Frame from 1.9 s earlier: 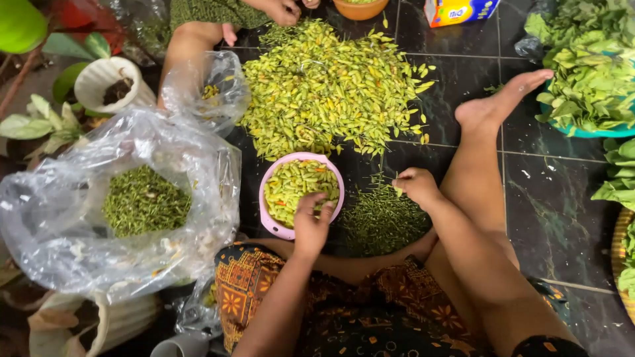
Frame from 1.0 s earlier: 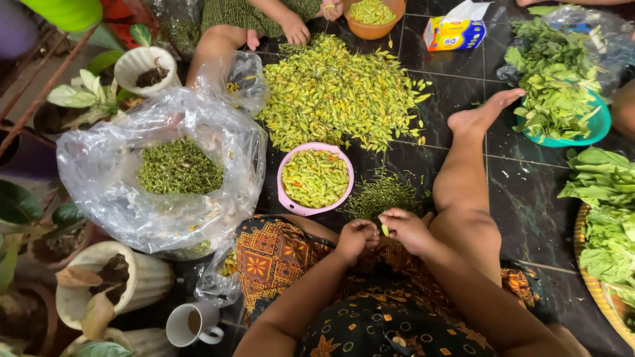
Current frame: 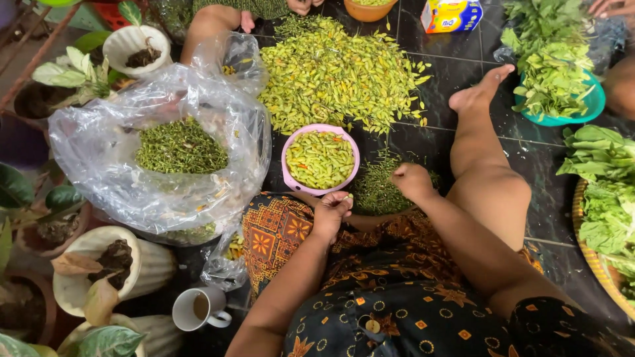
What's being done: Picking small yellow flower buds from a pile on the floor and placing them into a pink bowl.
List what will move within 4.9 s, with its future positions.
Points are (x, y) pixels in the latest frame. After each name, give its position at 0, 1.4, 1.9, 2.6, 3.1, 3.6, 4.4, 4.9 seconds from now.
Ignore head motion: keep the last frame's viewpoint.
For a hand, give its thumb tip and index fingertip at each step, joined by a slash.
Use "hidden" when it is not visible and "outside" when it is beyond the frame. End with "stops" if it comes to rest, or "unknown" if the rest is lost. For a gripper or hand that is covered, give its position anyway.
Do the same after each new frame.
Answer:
pink plastic bowl: (320, 159) (303, 153) (377, 157) (583, 168) outside outside outside outside
left hand: (351, 199)/(347, 194) (280, 172)/(281, 166) unknown
right hand: (394, 173)/(396, 172) (499, 210)/(494, 194) outside outside/(627, 215) outside outside outside outside

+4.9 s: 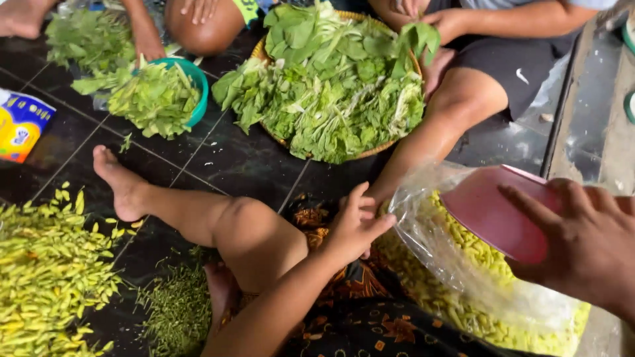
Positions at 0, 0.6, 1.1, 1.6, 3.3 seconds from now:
pink plastic bowl: (501, 211) (67, 299) outside outside outside
left hand: (389, 220)/(363, 186) outside outside outside outside
right hand: (520, 239)/(527, 179) (120, 243)/(109, 219) outside outside outside

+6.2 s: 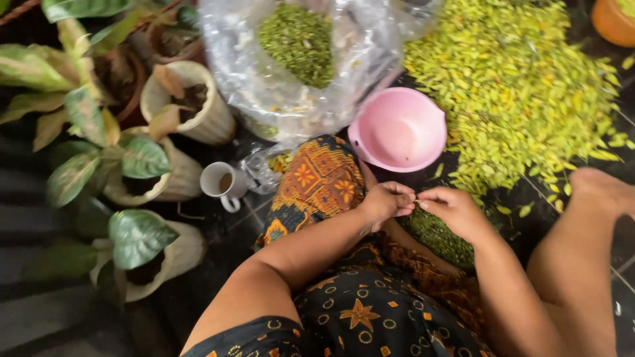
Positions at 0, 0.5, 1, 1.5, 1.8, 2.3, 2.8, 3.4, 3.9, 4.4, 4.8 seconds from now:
small handful of yellow buds: hidden hidden hidden hidden (451, 219) (437, 226) (438, 227) (436, 224) (431, 227) (430, 216) (430, 223)
left hand: (410, 196)/(410, 192) (279, 158)/(278, 148) (432, 242)/(444, 235) (427, 233)/(424, 224) (452, 216)/(446, 210) (435, 216)/(435, 219) (440, 208)/(438, 225) (441, 225)/(437, 222) (438, 212)/(439, 220) (437, 218)/(431, 218) (440, 212)/(438, 217)
right hand: (420, 207)/(419, 197) (460, 195)/(460, 192) (470, 206)/(477, 195) (467, 203)/(467, 201) (456, 223)/(454, 221) (445, 222)/(452, 227) (445, 226)/(442, 227) (445, 231)/(447, 227) (461, 212)/(462, 210) (440, 227)/(440, 225) (470, 225)/(466, 222)

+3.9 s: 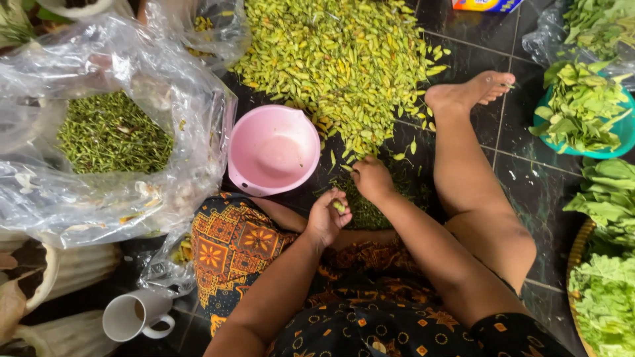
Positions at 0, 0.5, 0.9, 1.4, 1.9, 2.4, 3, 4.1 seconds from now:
small handful of yellow buds: (338, 206) (335, 194) (337, 202) (343, 201) (349, 200) (338, 202) (342, 196) (265, 156)
left hand: (336, 189)/(342, 194) (343, 190)/(339, 193) (339, 187)/(341, 192) (351, 190)/(347, 192) (346, 184)/(349, 194) (341, 186)/(344, 189) (342, 188)/(342, 189) (348, 180)/(344, 176)
right hand: (355, 174)/(356, 171) (348, 198)/(347, 196) (368, 180)/(366, 178) (374, 178)/(377, 183) (361, 199)/(358, 199) (362, 168)/(364, 162) (348, 192)/(348, 188) (373, 174)/(376, 173)

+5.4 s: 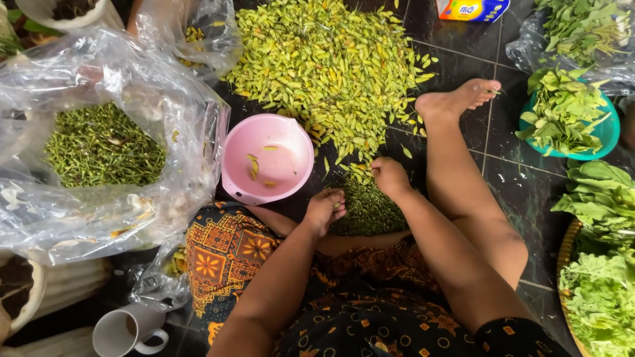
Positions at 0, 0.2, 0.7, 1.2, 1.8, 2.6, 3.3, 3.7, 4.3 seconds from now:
small handful of yellow buds: (336, 205) (337, 213) (338, 211) (339, 209) hidden hidden (341, 200) (352, 204) (343, 197)
left hand: (342, 193)/(342, 193) (341, 198)/(342, 200) (339, 190)/(338, 194) (348, 195)/(347, 201) (337, 187)/(339, 201) (339, 190)/(338, 196) (341, 191)/(344, 194) (359, 209)/(356, 207) (348, 195)/(347, 196)
right hand: (373, 170)/(371, 167) (369, 174)/(370, 167) (345, 197)/(345, 199) (361, 172)/(359, 173) (339, 203)/(343, 206) (357, 180)/(357, 177) (361, 201)/(361, 195) (359, 204)/(360, 197) (351, 216)/(350, 212)

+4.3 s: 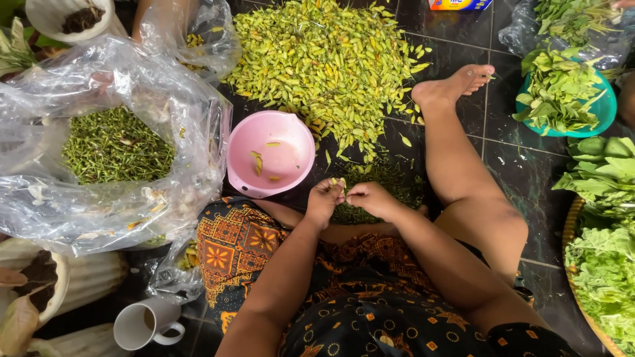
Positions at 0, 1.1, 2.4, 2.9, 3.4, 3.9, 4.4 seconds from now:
small handful of yellow buds: (338, 184) (282, 180) stops
left hand: (342, 181)/(343, 183) (334, 179)/(334, 175) (316, 176)/(323, 181) (315, 179)/(330, 189) (317, 176)/(328, 185) (323, 178)/(335, 191) (329, 169)/(335, 182)
right hand: (347, 201)/(346, 198) (349, 167)/(355, 167) (334, 173)/(334, 172) (333, 166)/(336, 165) (333, 180)/(335, 178) (362, 171)/(361, 166) (347, 181)/(351, 183)

